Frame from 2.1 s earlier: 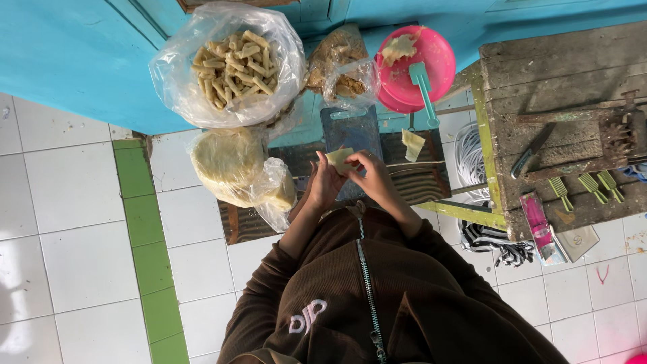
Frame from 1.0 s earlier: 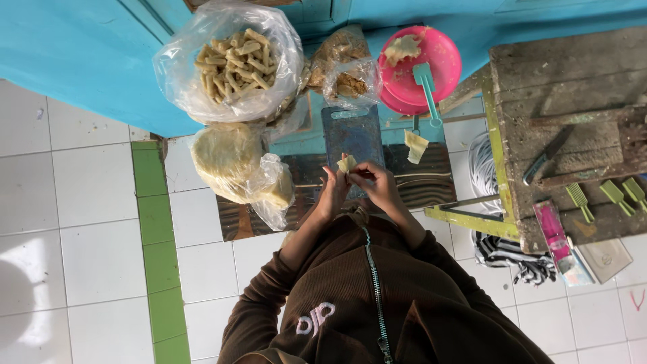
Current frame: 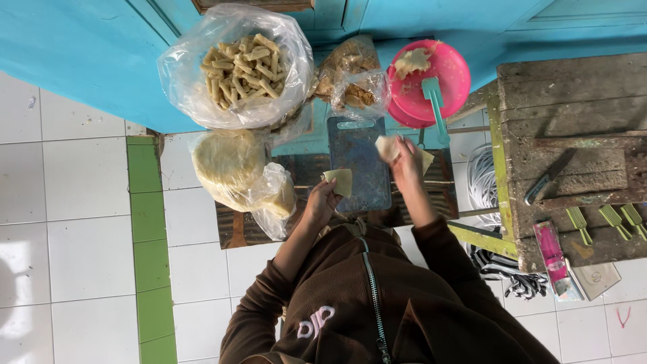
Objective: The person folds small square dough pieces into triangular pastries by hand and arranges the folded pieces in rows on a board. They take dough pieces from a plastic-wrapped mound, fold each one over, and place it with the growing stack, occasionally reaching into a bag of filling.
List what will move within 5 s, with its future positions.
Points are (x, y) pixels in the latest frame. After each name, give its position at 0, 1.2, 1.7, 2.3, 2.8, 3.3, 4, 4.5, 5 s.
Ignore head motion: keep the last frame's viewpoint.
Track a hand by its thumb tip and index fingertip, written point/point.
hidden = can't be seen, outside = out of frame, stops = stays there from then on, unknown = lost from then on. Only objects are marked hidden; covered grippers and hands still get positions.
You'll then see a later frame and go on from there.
thin triangular dough sheet: (387, 149) (347, 147) stops
thin triangular dough sheet: hidden hidden hidden hidden (331, 178) (350, 174) (345, 151) stops
thin triangular dough sheet: (339, 181) (329, 180) (326, 171) (333, 180) (324, 183) (327, 186) (327, 182) (330, 177) (344, 159)
left hand: (333, 179)/(342, 171) (307, 173)/(329, 167) (296, 172)/(329, 164) (324, 185)/(330, 172) (326, 182)/(333, 189) (319, 176)/(329, 184) (319, 177)/(328, 180) (327, 177)/(331, 175) (340, 164)/(335, 166)
right hand: (400, 136)/(395, 135) (348, 158)/(350, 149) (326, 179)/(329, 174) (344, 170)/(340, 171) (333, 185)/(334, 173) (358, 165)/(355, 166) (349, 162)/(339, 153) (341, 173)/(339, 172) (352, 158)/(354, 152)

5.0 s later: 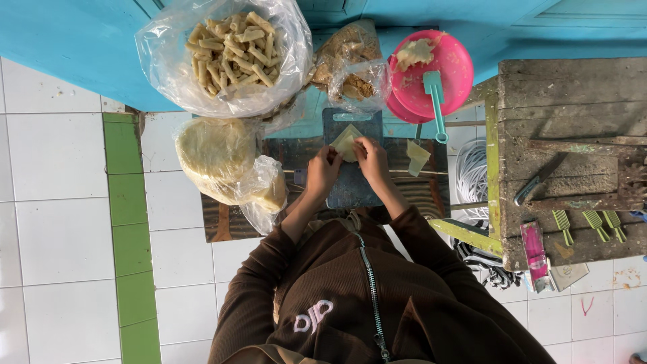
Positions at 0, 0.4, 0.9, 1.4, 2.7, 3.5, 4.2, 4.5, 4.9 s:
small clear plastic bag of dough sheets: (263, 192) (263, 192) (263, 192) (260, 188) (399, 187) (323, 157) (324, 142) (341, 156) (353, 165)
left hand: (341, 153)/(336, 155) (340, 158)/(333, 159) (339, 164)/(321, 155) (261, 201)/(225, 205) (408, 219)/(368, 192) (294, 171)/(278, 151) (266, 158)/(264, 140) (285, 175)/(285, 153) (300, 185)/(298, 160)
right hand: (354, 147)/(356, 140) (354, 149)/(361, 138) (351, 149)/(357, 146) (367, 192)/(368, 190) (447, 189)/(439, 180) (447, 170)/(447, 159) (393, 153)/(387, 138) (346, 168)/(347, 151) (343, 184)/(336, 172)

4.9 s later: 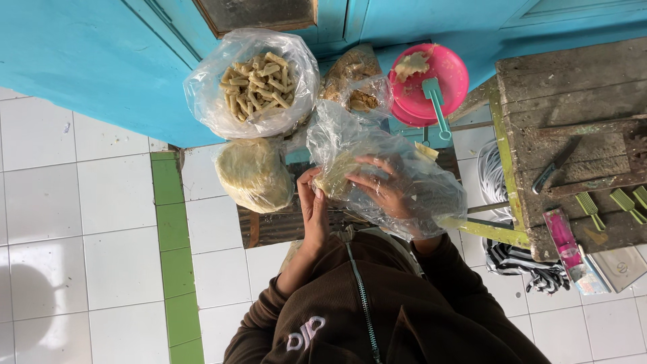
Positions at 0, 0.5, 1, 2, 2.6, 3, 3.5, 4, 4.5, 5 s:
small clear plastic bag of dough sheets: (364, 172) (368, 184) (302, 170) (302, 185) (299, 191) stops
small stack of triangular dough sheets: hidden hidden (383, 187) (378, 191) (377, 192) (374, 193) (356, 183) (348, 182) (349, 182) (351, 187)
left hand: (321, 190)/(317, 171) (305, 177)/(333, 165) (288, 180)/(280, 173) (308, 199)/(296, 186) (320, 198)/(313, 183) (356, 198)/(352, 189) (347, 191)/(352, 189) (349, 188)/(348, 190) (353, 193)/(349, 190) (355, 196)/(352, 192)
right hand: (357, 187)/(349, 175) (364, 195)/(350, 177) (397, 187)/(397, 177) (314, 152)/(298, 172) (381, 183)/(388, 174) (380, 188)/(382, 178) (361, 193)/(360, 185) stops

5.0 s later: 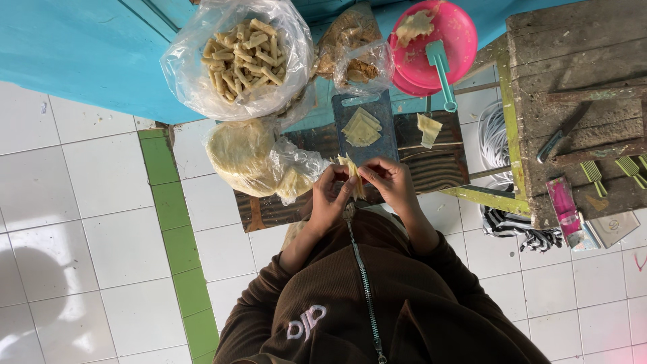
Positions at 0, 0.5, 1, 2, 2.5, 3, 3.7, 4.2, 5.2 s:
small stack of triangular dough sheets: (350, 171) (357, 171) (352, 174) (357, 168) (338, 167) (320, 169) (323, 171) (326, 172) (331, 171)
thin triangular dough sheet: hidden hidden hidden (365, 167) (380, 156) (352, 147) (363, 138) (361, 146) (364, 140)
left hand: (354, 179)/(351, 174) (357, 177)/(356, 173) (356, 182)/(355, 175) (345, 171)/(352, 163) (320, 168)/(332, 158) (303, 169)/(314, 159) (306, 170)/(317, 161) (309, 173)/(317, 162) (315, 173)/(320, 166)
right hand: (363, 172)/(361, 170) (366, 173)/(364, 171) (362, 174)/(363, 174) (381, 162)/(376, 162) (398, 145)/(389, 147) (354, 135)/(353, 130) (357, 144)/(358, 132) (363, 140)/(364, 127) (369, 133)/(374, 119)

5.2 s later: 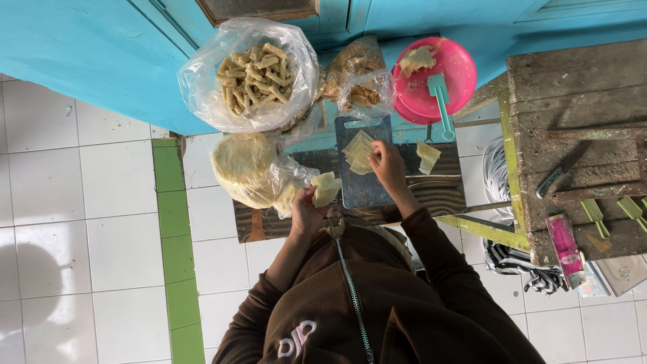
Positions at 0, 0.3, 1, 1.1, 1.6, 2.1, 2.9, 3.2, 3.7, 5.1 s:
thin triangular dough sheet: hidden hidden (349, 185) (353, 185) (367, 168) stops
left hand: (311, 189)/(317, 183) (326, 187)/(327, 185) (336, 193)/(335, 190) (332, 193)/(333, 191) (323, 193)/(324, 189) (323, 194)/(324, 190) (328, 191)/(330, 190) (341, 194)/(340, 191) (345, 198)/(340, 194) (328, 194)/(327, 193)
right hand: (368, 156)/(373, 142) (344, 184)/(345, 178) (366, 177)/(362, 178) (372, 174)/(365, 176) (370, 161)/(370, 156) (367, 166)/(368, 161) (369, 165)/(376, 158) (348, 192)/(346, 187) (352, 190)/(351, 190) (368, 170)/(371, 161)

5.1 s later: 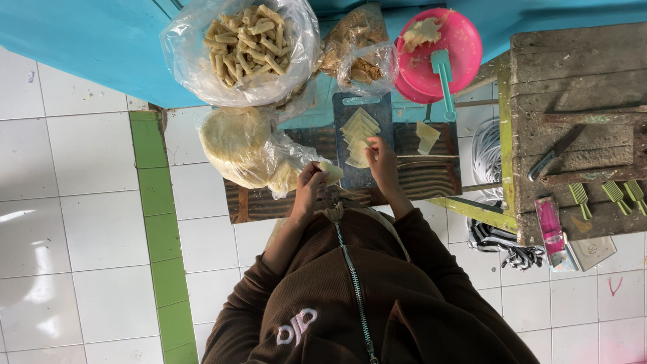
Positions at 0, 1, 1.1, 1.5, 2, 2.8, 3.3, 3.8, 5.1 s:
small stack of triangular dough sheets: (330, 172) (335, 166) (334, 166) (336, 167) (337, 168) (339, 169) (363, 168) (362, 166) (320, 182)
left hand: (324, 172)/(323, 171) (339, 175)/(337, 170) (339, 175)/(338, 170) (342, 176)/(339, 170) (340, 175)/(339, 170) (339, 175)/(342, 173) (363, 171)/(358, 164) (364, 172)/(363, 168) (308, 182)/(312, 182)
right hand: (365, 148)/(369, 138) (345, 174)/(346, 167) (348, 172)/(347, 166) (351, 172)/(349, 168) (348, 174)/(347, 168) (351, 170)/(347, 166) (375, 169)/(372, 162) (374, 168)/(372, 162) (362, 156)/(367, 148)

